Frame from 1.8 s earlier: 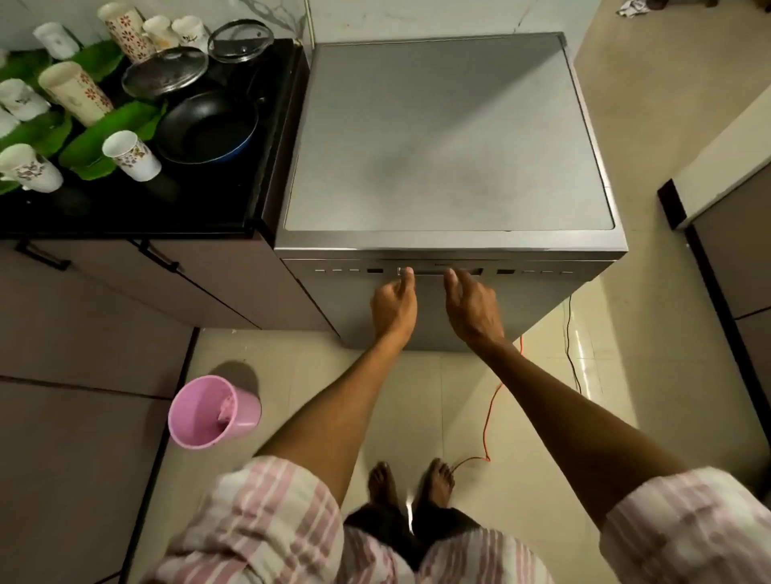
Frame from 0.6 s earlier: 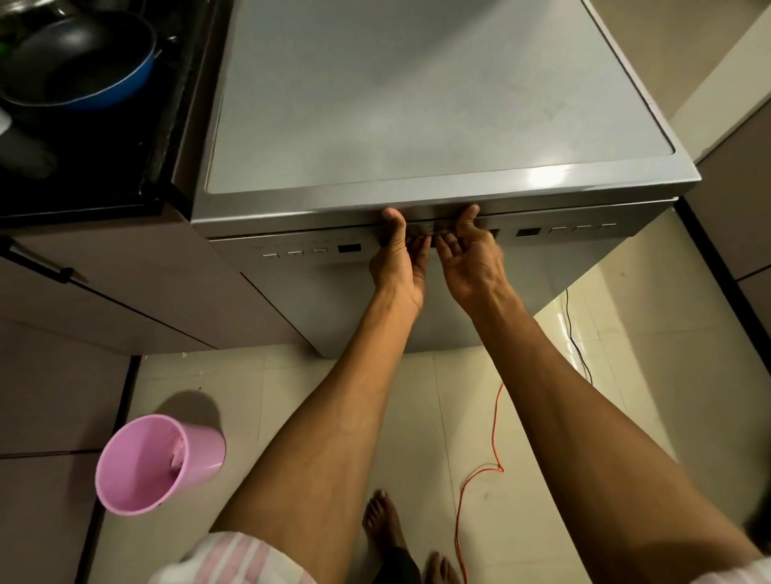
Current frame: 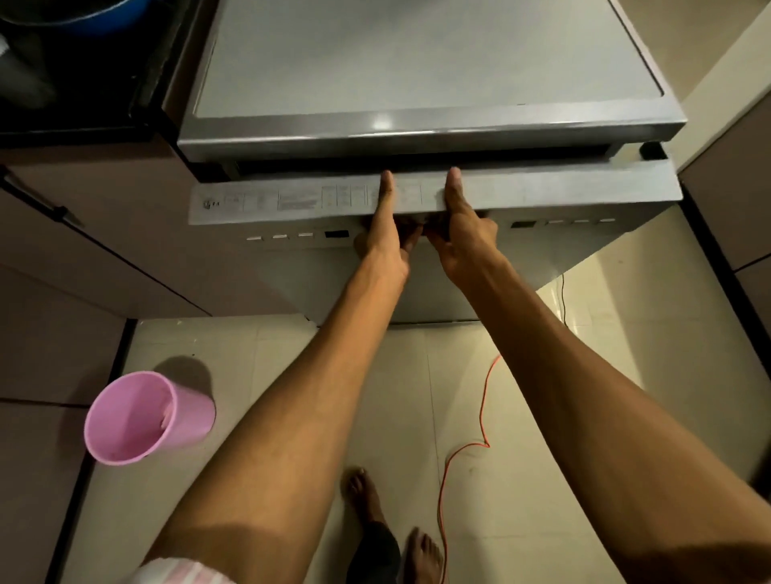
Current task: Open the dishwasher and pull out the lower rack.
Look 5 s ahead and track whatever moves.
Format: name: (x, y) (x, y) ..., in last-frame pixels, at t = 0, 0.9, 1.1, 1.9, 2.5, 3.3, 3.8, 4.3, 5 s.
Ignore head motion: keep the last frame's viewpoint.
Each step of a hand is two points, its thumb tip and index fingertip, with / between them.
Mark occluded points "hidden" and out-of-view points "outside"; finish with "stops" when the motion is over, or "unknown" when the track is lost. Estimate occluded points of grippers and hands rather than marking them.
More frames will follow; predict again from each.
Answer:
stainless steel dishwasher door: (431, 258) (424, 383) (425, 373) (424, 421) (420, 419) (418, 409) stops
left hand: (395, 180)/(395, 201) (409, 425)/(418, 431) (383, 364)/(376, 352) (379, 505)/(379, 491) (384, 539)/(379, 512) (385, 532)/(382, 507) (386, 510)/(374, 482) (379, 455)/(367, 425) (399, 358)/(384, 332)
right hand: (443, 181)/(450, 201) (450, 403)/(459, 400) (436, 376)/(443, 384) (432, 505)/(431, 492) (424, 541)/(428, 514) (420, 535)/(424, 511) (403, 492)/(412, 472) (395, 446)/(408, 423) (406, 356)/(413, 337)

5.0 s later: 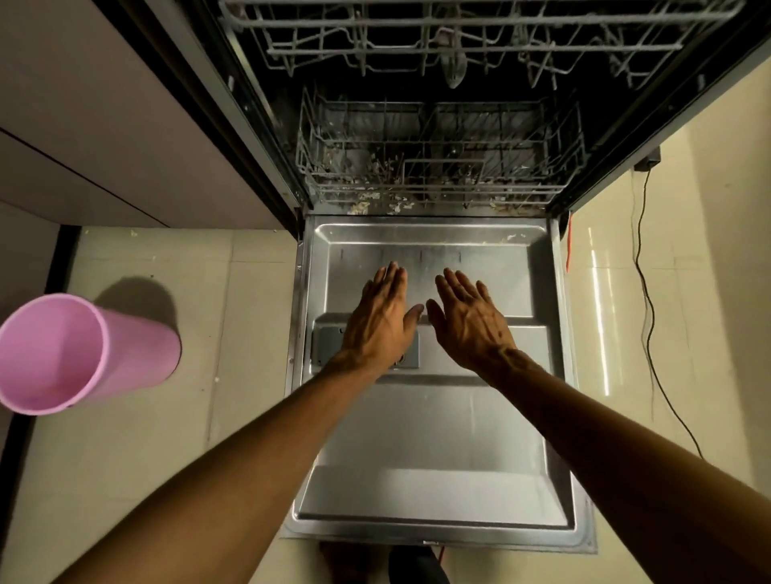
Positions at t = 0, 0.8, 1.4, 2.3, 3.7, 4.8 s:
lower wire dishwasher rack: (438, 154) (439, 153) (440, 161) (439, 223) (441, 311) (456, 313)
left hand: (419, 301)/(397, 260) (418, 188)/(420, 146) (423, 219)/(424, 205) (422, 364)/(419, 326) (426, 521)/(421, 483) outside
right hand: (430, 300)/(441, 271) (441, 176)/(451, 147) (449, 202)/(446, 207) (445, 346)/(444, 351) (445, 503)/(448, 504) unknown

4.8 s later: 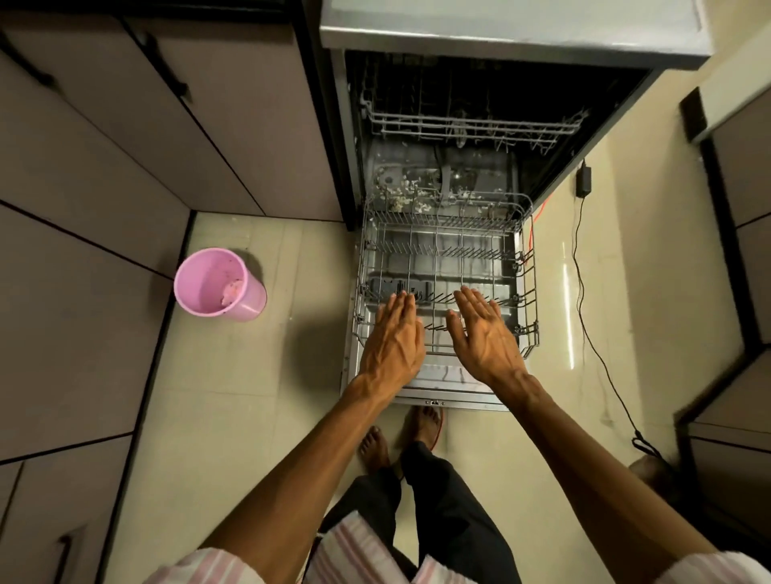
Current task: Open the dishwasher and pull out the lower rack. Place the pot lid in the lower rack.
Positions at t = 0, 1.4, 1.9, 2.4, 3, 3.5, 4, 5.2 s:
left hand: (419, 318)/(408, 291) (353, 326)/(323, 291) (165, 308)/(144, 273) (25, 253)/(17, 219) outside outside outside outside
right hand: (451, 312)/(461, 291) (394, 318)/(400, 271) (203, 307)/(238, 255) (70, 248)/(112, 204) (22, 71)/(62, 45) outside outside outside

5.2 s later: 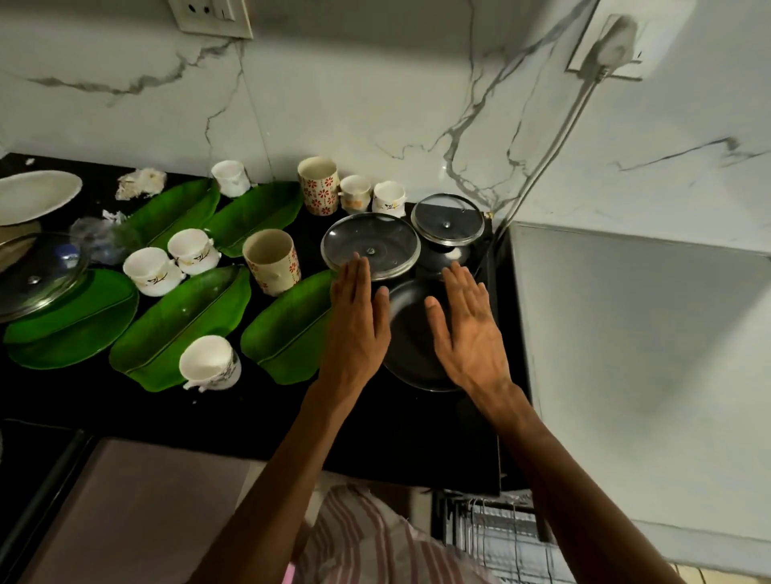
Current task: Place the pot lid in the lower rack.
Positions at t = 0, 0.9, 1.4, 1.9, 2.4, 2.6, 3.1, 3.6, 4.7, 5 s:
small glass pot lid: (448, 220) (445, 216) (456, 210) (504, 220) (484, 316) (501, 355) (592, 537) outside hidden hidden
large glass pot lid: (370, 246) (370, 246) (369, 242) (371, 222) (361, 252) (368, 296) (446, 523) outside hidden hidden
left hand: (383, 288)/(360, 258) (378, 280)/(360, 245) (369, 273)/(384, 246) (386, 243)/(385, 239) (371, 261)/(376, 277) (379, 304)/(395, 316) (450, 516)/(485, 532) outside outside outside
right hand: (432, 301)/(449, 268) (441, 233)/(439, 237) (451, 228)/(453, 223) (487, 256)/(494, 243) (475, 348)/(490, 312) (489, 394)/(506, 345) outside/(590, 508) outside unknown

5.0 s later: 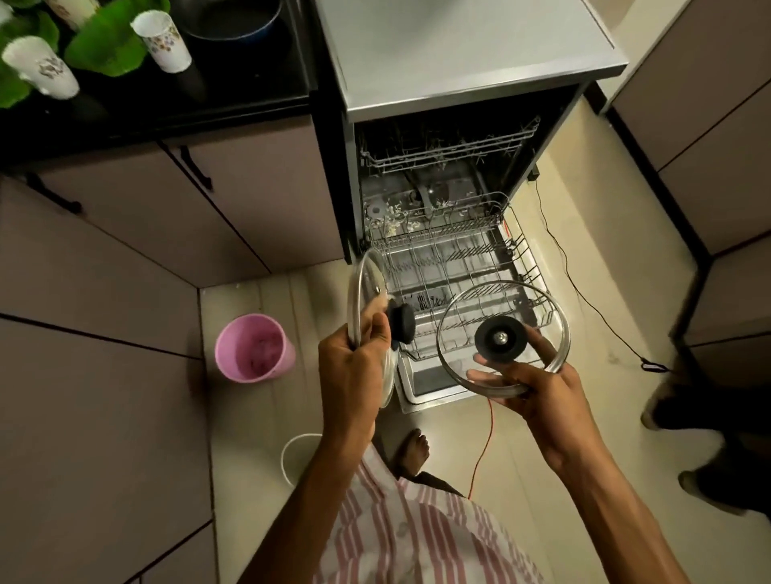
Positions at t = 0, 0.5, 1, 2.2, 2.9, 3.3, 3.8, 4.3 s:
small glass pot lid: (502, 338) (524, 319) (563, 306) (538, 291) (537, 287) (535, 285) (529, 290) (533, 283)
large glass pot lid: (375, 323) (424, 284) (471, 290) (488, 286) (496, 297) (504, 297) (508, 297) (561, 291)
left hand: (382, 315)/(392, 315) (435, 278)/(439, 260) (483, 283)/(483, 290) (495, 285)/(494, 277) (504, 296)/(503, 288) (510, 296)/(511, 287) (516, 296)/(516, 288) (577, 303)/(572, 288)
right hand: (495, 374)/(508, 323) (526, 343)/(531, 306) (566, 316)/(567, 296) (543, 287)/(546, 284) (541, 284)/(539, 279) (537, 280)/(537, 275) (532, 285)/(536, 281) (556, 274)/(558, 281)

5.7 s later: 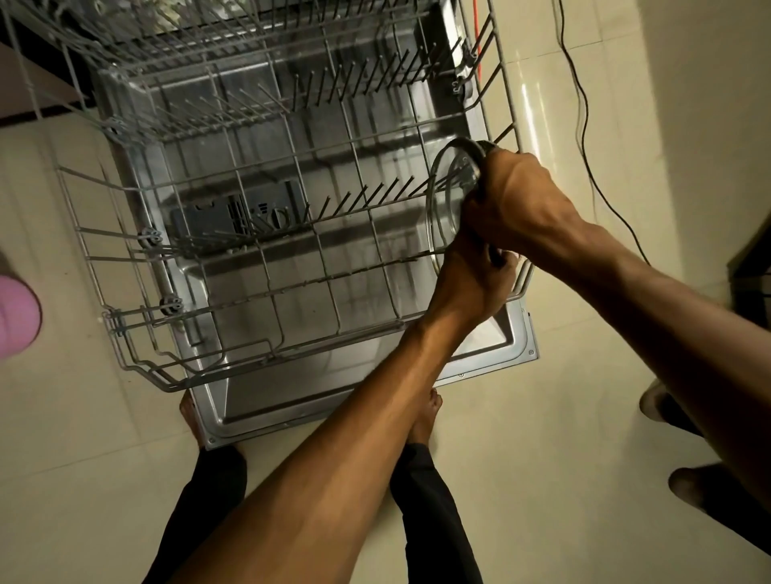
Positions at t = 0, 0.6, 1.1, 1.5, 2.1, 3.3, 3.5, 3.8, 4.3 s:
large glass pot lid: (465, 207) (457, 198) (425, 188) (425, 188) (425, 188) hidden hidden hidden hidden
left hand: (503, 255)/(499, 262) (505, 263)/(497, 247) (389, 313)/(364, 234) unknown
right hand: (471, 194)/(473, 180) (468, 196)/(483, 206) (387, 252)/(441, 188) unknown

